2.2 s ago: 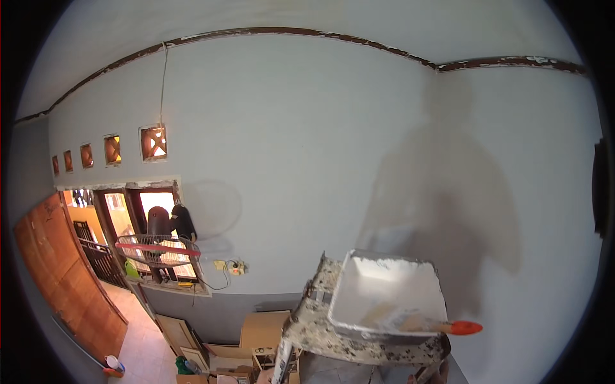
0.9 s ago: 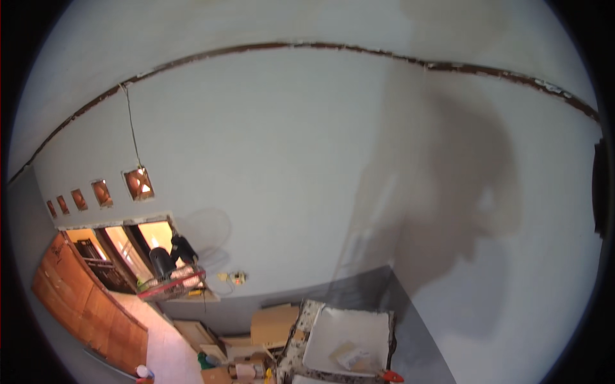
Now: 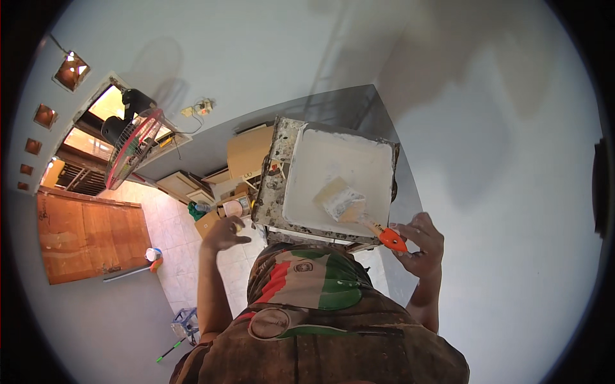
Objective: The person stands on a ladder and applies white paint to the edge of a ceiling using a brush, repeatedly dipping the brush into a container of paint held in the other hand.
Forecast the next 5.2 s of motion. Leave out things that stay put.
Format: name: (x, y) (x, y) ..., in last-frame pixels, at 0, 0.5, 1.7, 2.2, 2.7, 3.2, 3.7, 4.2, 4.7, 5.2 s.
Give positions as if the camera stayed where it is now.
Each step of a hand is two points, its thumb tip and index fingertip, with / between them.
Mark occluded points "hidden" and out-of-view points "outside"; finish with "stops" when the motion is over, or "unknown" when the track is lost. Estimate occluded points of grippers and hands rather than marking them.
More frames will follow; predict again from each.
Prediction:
paintbrush with orange-tipped handle: (357, 213) (357, 174) (373, 162) (360, 176) (381, 170) (380, 174) (372, 195) (364, 267) (430, 213) (444, 222)
left hand: (249, 239)/(240, 227) (284, 228)/(260, 180) (307, 227)/(286, 167) (306, 226)/(287, 169) (305, 226)/(288, 168) (307, 225)/(286, 168) stops
right hand: (388, 245)/(395, 220) (352, 190)/(354, 171) (366, 163)/(374, 160) (360, 179)/(367, 175) (382, 164)/(390, 172) (373, 177)/(382, 173) (365, 205)/(375, 193) (347, 288)/(365, 270) (440, 205)/(439, 204) (472, 227)/(460, 219)

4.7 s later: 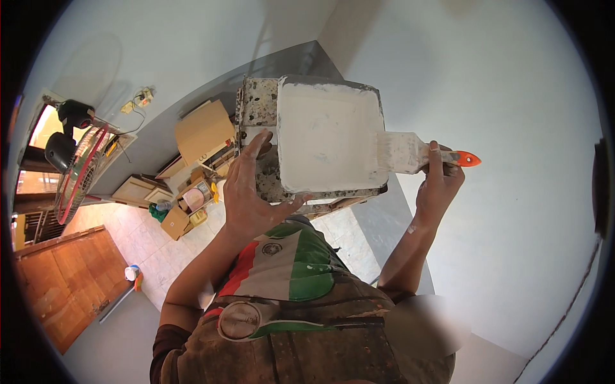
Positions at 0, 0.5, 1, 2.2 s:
paintbrush with orange-tipped handle: (423, 155) (439, 161) (401, 165) (411, 116)
left hand: (299, 191)/(263, 133) (300, 192)/(264, 134) (300, 196)/(263, 136) (288, 218)/(261, 124)
right hand: (435, 144)/(431, 144) (469, 162)/(454, 156) (431, 174)/(414, 157) (439, 165)/(413, 133)

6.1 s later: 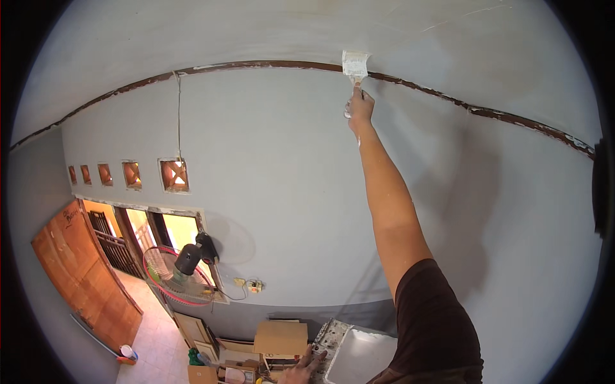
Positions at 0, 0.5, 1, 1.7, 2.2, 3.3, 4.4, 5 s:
paintbrush with orange-tipped handle: (357, 76) (366, 68) (475, 47) (413, 53) (383, 77) (342, 105) (365, 144) (344, 80)
square gray paint tray: (363, 359) (363, 359) (363, 359) (363, 359) (363, 359) (363, 359) (359, 346) (316, 330)
right hand: (356, 83)/(354, 97) (369, 68)/(364, 80) (493, 76)/(487, 95) (407, 68)/(397, 87) (386, 79)/(383, 92) (344, 107)/(343, 125) (377, 149)/(378, 165) (345, 85)/(342, 81)

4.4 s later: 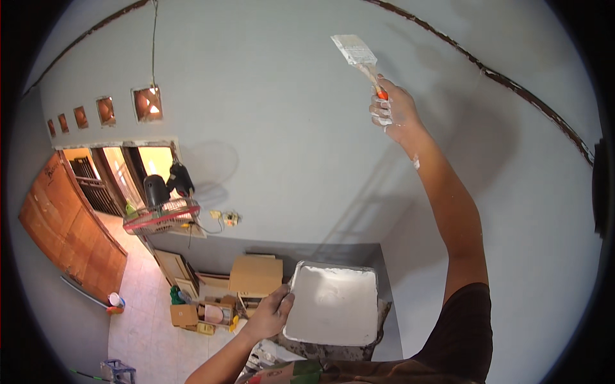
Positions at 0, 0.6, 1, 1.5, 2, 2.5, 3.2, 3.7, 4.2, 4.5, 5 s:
paintbrush with orange-tipped handle: (365, 65) (348, 0) outside (368, 6) outside outside outside outside outside outside hidden
square gray paint tray: (332, 304) (287, 280) (266, 279) (264, 279) (243, 273) (243, 271) (240, 270) (248, 274) (235, 282) (241, 281) (250, 286)
left hand: (293, 297)/(291, 298) (238, 286)/(240, 276) (223, 299)/(218, 280) (210, 291)/(219, 281) (202, 295)/(201, 282) (194, 284)/(201, 279) (199, 287)/(201, 278) (205, 289)/(206, 284) (194, 300)/(195, 290) (199, 296)/(196, 285) (206, 298)/(203, 284)
right hand: (379, 74)/(377, 92) (348, 5)/(344, 1) outside (377, 17)/(370, 27) outside/(337, 2) outside outside outside outside/(369, 1) outside unknown

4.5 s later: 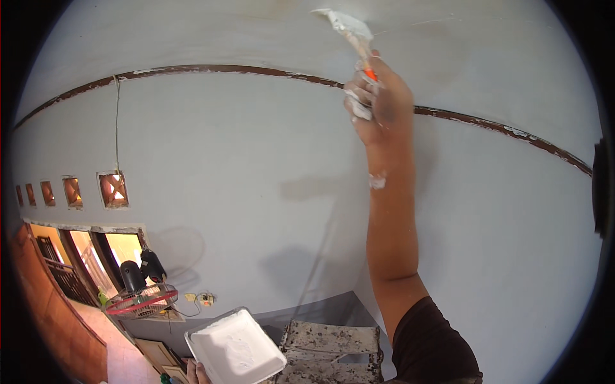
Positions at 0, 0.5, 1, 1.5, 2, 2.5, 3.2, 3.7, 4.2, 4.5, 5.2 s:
paintbrush with orange-tipped handle: (357, 40) (448, 53) (388, 49) (358, 8) (324, 45) (339, 60) (434, 46) (328, 242) (335, 290) (348, 304) (368, 304)
square gray paint tray: (235, 349) (246, 351) (242, 354) (247, 353) (237, 372) (241, 376) (246, 368) (272, 366) (294, 346) (309, 344) (314, 330)
left hand: (200, 371)/(193, 362) (208, 370)/(201, 359) (204, 376)/(198, 365) (206, 379)/(201, 368) outside outside outside outside (257, 370)/(251, 360) (268, 364)/(267, 354) (279, 350)/(290, 336)
right hand: (369, 57)/(360, 61) (449, 87)/(424, 114) (385, 73)/(364, 94) (353, 19)/(335, 29) (318, 57)/(307, 73) (329, 78)/(315, 87) (421, 93)/(396, 108) (362, 239)/(343, 264) (351, 300)/(342, 302) (359, 318)/(349, 314) (395, 306)/(387, 294)

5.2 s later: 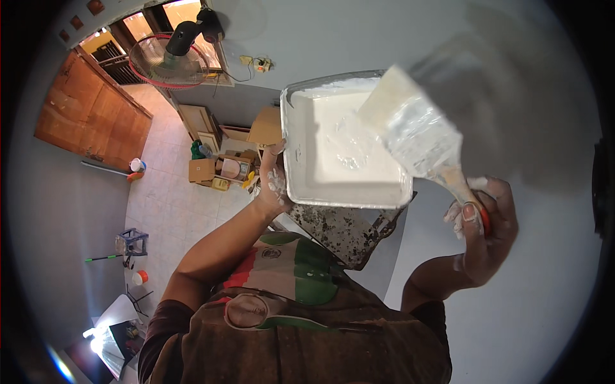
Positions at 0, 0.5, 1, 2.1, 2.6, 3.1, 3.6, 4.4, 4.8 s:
paintbrush with orange-tipped handle: (439, 163) (366, 143) (348, 148) (396, 164) (422, 195) (447, 187) (451, 209) (424, 232) (419, 233)
square gray paint tray: (347, 142) (349, 139) (354, 140) (361, 148) (364, 159) (366, 161) (367, 162) (366, 153) (363, 148)
left hand: (284, 143)/(313, 132) (288, 140)/(313, 129) (300, 143)/(315, 130) (314, 145)/(319, 122) (318, 150)/(324, 131) (320, 150)/(326, 130) (320, 149)/(326, 130) (319, 141)/(329, 124) (317, 141)/(322, 121)
right hand: (468, 205)/(470, 176) (386, 144)/(391, 137) (346, 149)/(353, 144) (416, 169)/(414, 167) (440, 206)/(440, 203) (448, 193)/(457, 184) (454, 225)/(467, 215) (427, 259)/(445, 247) (436, 247)/(434, 244)

